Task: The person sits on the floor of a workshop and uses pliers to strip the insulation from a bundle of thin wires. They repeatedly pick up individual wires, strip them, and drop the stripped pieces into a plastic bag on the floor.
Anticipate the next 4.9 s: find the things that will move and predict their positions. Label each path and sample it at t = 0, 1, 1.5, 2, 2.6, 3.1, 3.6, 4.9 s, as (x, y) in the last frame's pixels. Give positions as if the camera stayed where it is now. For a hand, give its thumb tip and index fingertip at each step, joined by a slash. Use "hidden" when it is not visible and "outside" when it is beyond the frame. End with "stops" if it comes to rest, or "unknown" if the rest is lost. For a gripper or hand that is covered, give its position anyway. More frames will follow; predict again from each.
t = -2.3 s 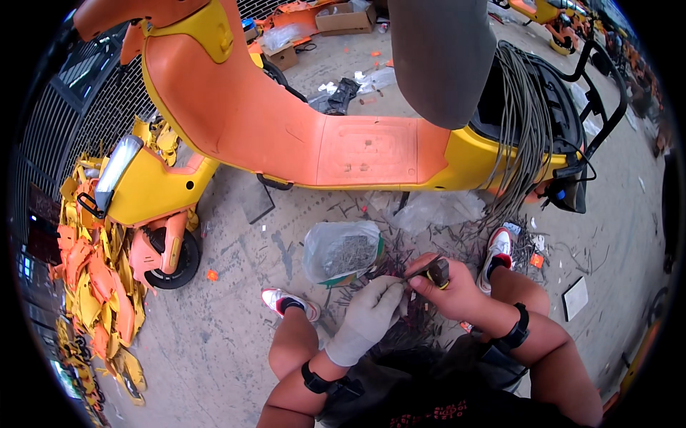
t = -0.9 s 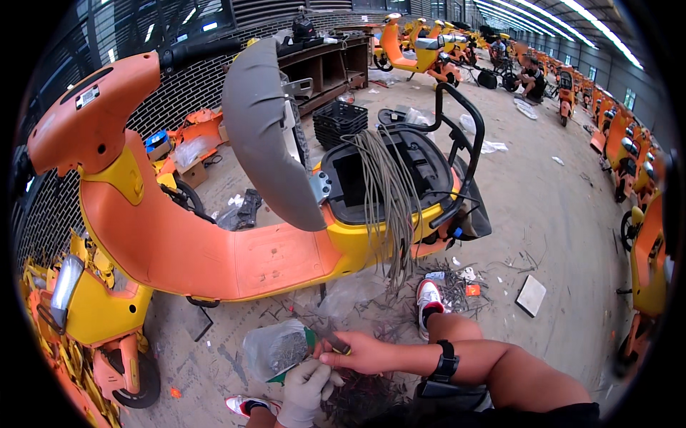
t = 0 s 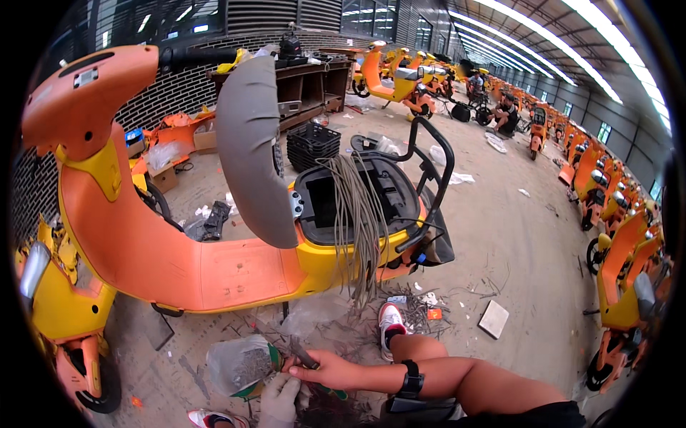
green and yellow handled pliers: (311, 363) (308, 357) (306, 364) (315, 360) (326, 347) (339, 338) (332, 345) (321, 364)
small bundle of thin wires: (289, 371) (286, 368) (283, 371) (296, 370) (301, 381) (274, 369) (278, 369) (300, 372)
left hand: (292, 379)/(299, 382) (286, 372)/(294, 377) (291, 379)/(298, 387) (299, 374)/(311, 380) (305, 393)/(316, 395) (268, 373)/(279, 372) (281, 374)/(293, 373) (300, 381)/(311, 379)
right hand: (287, 369)/(284, 369) (287, 361)/(285, 359) (285, 370)/(291, 371) (292, 359)/(296, 363) (303, 333)/(307, 341) (320, 322)/(315, 331) (311, 332)/(309, 340) (299, 362)/(298, 366)

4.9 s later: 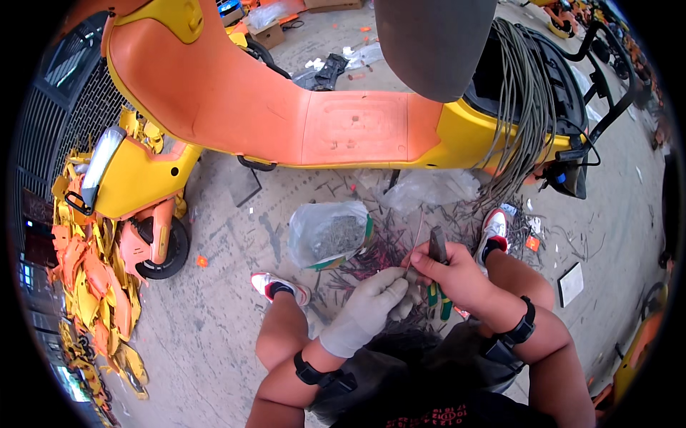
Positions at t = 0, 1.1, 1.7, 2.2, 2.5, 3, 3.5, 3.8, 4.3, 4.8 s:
green and yellow handled pliers: (437, 267) (437, 272) (424, 282) (424, 282) (427, 279) (440, 266) (440, 262) (429, 273) (423, 278) (424, 266)
small bundle of thin wires: (407, 271) (402, 272) (399, 284) (402, 283) (401, 285) (368, 270) (358, 257) (383, 271) (365, 270) (306, 237)
left hand: (404, 282)/(415, 282) (394, 274)/(403, 276) (403, 283)/(408, 293) (400, 285)/(407, 293) (395, 281)/(403, 289) (356, 270)/(365, 278) (355, 264)/(365, 263) (393, 280)/(392, 271) (377, 267)/(380, 272) (319, 230)/(321, 232)
right hand: (413, 258)/(408, 262) (434, 280)/(417, 257) (417, 292)/(411, 274) (416, 296)/(412, 273) (413, 293)/(414, 272) (425, 278)/(426, 264) (414, 269)/(413, 270) (401, 282)/(399, 284) (399, 289)/(400, 286) (403, 270)/(406, 271)

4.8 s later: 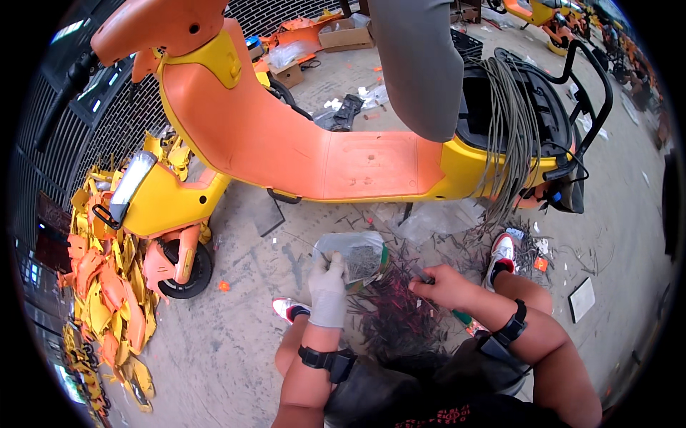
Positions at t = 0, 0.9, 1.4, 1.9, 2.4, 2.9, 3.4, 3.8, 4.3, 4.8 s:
green and yellow handled pliers: (431, 284) (433, 266) (426, 270) (425, 280) (427, 279) (435, 271) (431, 265) (437, 260) (437, 248) (439, 267)
small bundle of thin wires: (328, 260) (324, 257) (385, 264) (386, 279) (385, 280) (328, 259) hidden hidden hidden (395, 280)
left hand: (339, 254)/(341, 256) (334, 251)/(327, 254) (388, 262)/(390, 261) (399, 282)/(396, 281) (390, 281)/(394, 285) (334, 248)/(337, 256) (327, 247)/(325, 246) (329, 247)/(326, 247) (339, 238)/(346, 240) (395, 285)/(402, 280)
right hand: (412, 287)/(416, 289) (414, 265)/(418, 270) (406, 277)/(409, 281) (405, 290)/(406, 292) (408, 291)/(408, 293) (415, 276)/(417, 280) (414, 268)/(420, 270) (422, 266)/(427, 267) (428, 256)/(434, 254) (418, 267)/(413, 260)

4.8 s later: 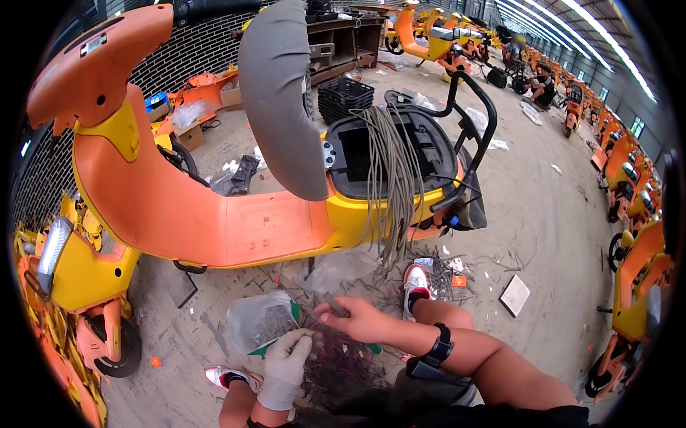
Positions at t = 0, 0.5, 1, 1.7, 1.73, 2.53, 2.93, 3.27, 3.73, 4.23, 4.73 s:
green and yellow handled pliers: (343, 314) (336, 322) (338, 327) (361, 303) (362, 303) (355, 327) (343, 339) (334, 340) (321, 340) (333, 337) (332, 343)
small bundle of thin wires: (304, 334) (309, 332) (314, 334) (316, 324) (317, 323) (324, 333) (318, 348) (310, 349) (292, 349) (307, 343) (309, 348)
left hand: (306, 338)/(312, 333) (309, 340)/(316, 339) (318, 339)/(325, 339) (306, 330)/(313, 324) (307, 329)/(313, 324) (331, 339)/(330, 337) (322, 349)/(322, 345) (306, 358)/(305, 347) (294, 355)/(294, 350) (306, 348)/(305, 341) (318, 349)/(314, 341)
right hand: (323, 318)/(317, 312) (315, 336)/(307, 328) (321, 339)/(317, 332) (338, 309)/(336, 306) (339, 309)/(337, 306) (353, 337)/(340, 322) (347, 350)/(329, 335) (337, 351)/(318, 336) (327, 356)/(295, 342) (334, 353)/(312, 337) (334, 355)/(325, 338)

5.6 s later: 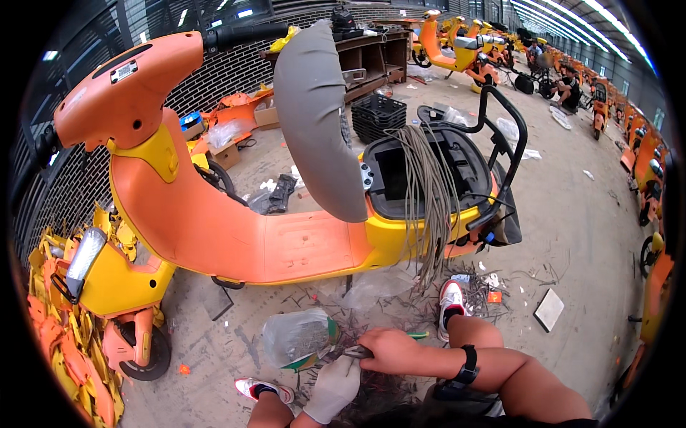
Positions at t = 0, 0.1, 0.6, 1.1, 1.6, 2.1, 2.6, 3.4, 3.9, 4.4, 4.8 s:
green and yellow handled pliers: (368, 350) (368, 350) (366, 349) (370, 365) (369, 362) (371, 363) (374, 364) (380, 360) (379, 361) (380, 359) (386, 355)
small bundle of thin wires: (347, 354) (347, 355) (345, 356) (345, 367) (346, 366) (348, 366) (347, 365) (345, 364) (346, 363) (344, 365) (321, 358)
left hand: (357, 364)/(355, 362) (356, 366)/(355, 363) (357, 369)/(356, 364) (350, 383)/(346, 371) (343, 390)/(349, 373) (353, 378)/(356, 374) (348, 374)/(355, 378) (349, 371)/(355, 372) (350, 372)/(353, 370) (342, 367)/(345, 369) (313, 357)/(320, 365)
right hand: (363, 362)/(367, 348) (364, 363)/(366, 348) (367, 361)/(372, 347) (365, 376)/(359, 363) (357, 373)/(355, 364) (358, 374)/(355, 365) (360, 372)/(360, 371) (364, 374)/(364, 371) (366, 376)/(366, 373) (365, 372)/(366, 372) (370, 365)/(370, 368)

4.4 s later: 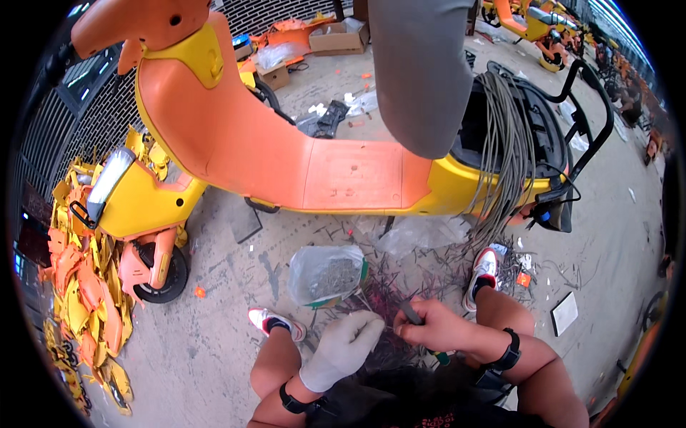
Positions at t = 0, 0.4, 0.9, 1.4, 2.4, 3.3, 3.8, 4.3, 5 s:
green and yellow handled pliers: (416, 319) (422, 315) (425, 304) (417, 302) (410, 308) (408, 318) (409, 314) (430, 296) (424, 305)
small bundle of thin wires: (377, 319) (354, 306) (346, 287) (374, 300) (379, 310) (383, 312) (385, 311) (384, 304) (386, 302)
left hand: (377, 321)/(378, 324) (346, 304)/(351, 314) (340, 286)/(346, 281) (368, 302)/(373, 297) (382, 317)/(380, 306) (376, 319)/(379, 308) (378, 318)/(380, 307) (375, 316)/(377, 307) (378, 308)/(380, 301)
right hand: (398, 331)/(397, 331) (403, 324)/(401, 325) (402, 309)/(399, 311) (394, 309)/(393, 306) (389, 319)/(387, 312) (395, 327)/(394, 319) (397, 324)/(396, 317) (412, 301)/(415, 290) (410, 309)/(411, 298)

